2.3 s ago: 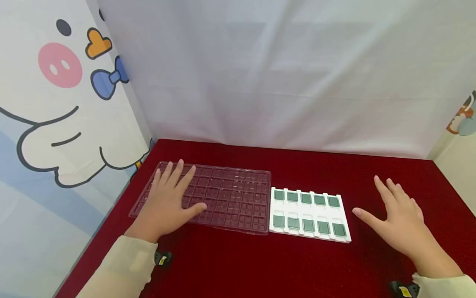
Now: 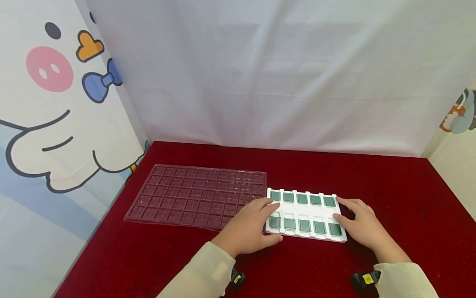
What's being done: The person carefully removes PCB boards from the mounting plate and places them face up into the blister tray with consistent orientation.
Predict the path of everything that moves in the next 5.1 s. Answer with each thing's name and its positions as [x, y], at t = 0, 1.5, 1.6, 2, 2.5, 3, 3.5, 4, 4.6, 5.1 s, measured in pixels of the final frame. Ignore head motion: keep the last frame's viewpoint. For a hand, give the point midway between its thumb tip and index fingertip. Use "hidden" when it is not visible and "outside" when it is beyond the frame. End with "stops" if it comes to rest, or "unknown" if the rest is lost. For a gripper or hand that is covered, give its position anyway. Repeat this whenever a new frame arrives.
small green square PCB: [274, 223] [274, 223] [274, 223] [273, 223] [273, 223] [272, 223] [263, 219] [259, 221] [256, 223] [255, 223]
left hand: [275, 215] [273, 220] [273, 221] [273, 219] [274, 219] [272, 219] [263, 215] [258, 216] [256, 218] [255, 219]

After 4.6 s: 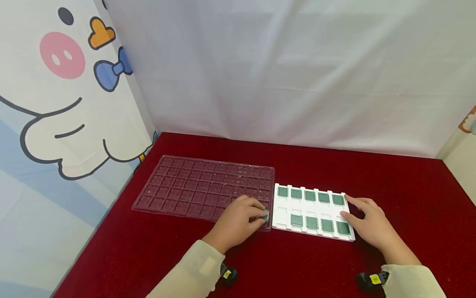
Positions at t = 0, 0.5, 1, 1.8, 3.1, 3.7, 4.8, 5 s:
left hand: [262, 214] [262, 214] [262, 216] [261, 217] [274, 218] [286, 220] [297, 222] [297, 221]

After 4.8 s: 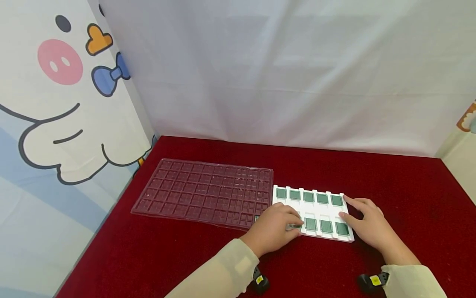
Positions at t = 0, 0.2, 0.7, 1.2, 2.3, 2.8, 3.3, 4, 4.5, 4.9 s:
small green square PCB: [295, 224] [295, 224] [295, 223] [295, 223] [295, 222] [292, 222] [287, 221] [278, 219] [269, 220] [265, 219]
left hand: [296, 223] [296, 222] [295, 221] [294, 220] [294, 219] [292, 218] [286, 217] [278, 216] [271, 216] [266, 217]

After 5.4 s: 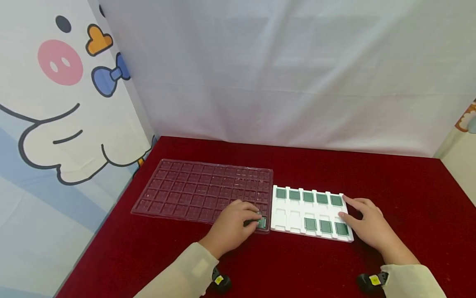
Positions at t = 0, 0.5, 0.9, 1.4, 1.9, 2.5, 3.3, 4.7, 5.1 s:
small green square PCB: [254, 219] [247, 219] stops
left hand: [256, 216] [248, 216] [246, 216] [247, 217] [248, 218] [257, 217] [290, 221] [309, 220] [308, 220]

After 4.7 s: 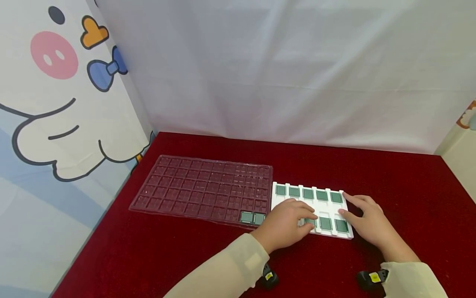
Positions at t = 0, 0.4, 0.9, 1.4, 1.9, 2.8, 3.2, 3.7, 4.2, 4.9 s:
small green square PCB: [310, 222] [310, 222] [308, 222] [309, 222] [309, 222] [305, 221] [299, 221] [293, 220] [285, 220] [269, 217]
left hand: [308, 217] [307, 217] [306, 219] [305, 219] [305, 218] [300, 218] [295, 218] [289, 217] [282, 218] [267, 215]

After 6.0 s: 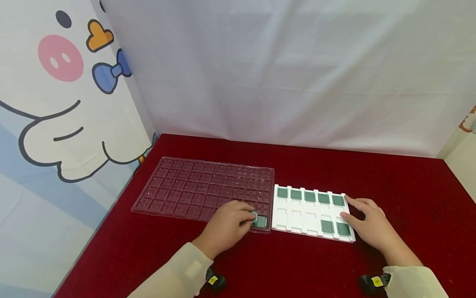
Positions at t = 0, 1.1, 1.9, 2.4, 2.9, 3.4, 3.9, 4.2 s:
small green square PCB: [251, 217] [235, 215] stops
left hand: [251, 215] [236, 213] [234, 214] [236, 213] [247, 213] [266, 214] [280, 214] [288, 214]

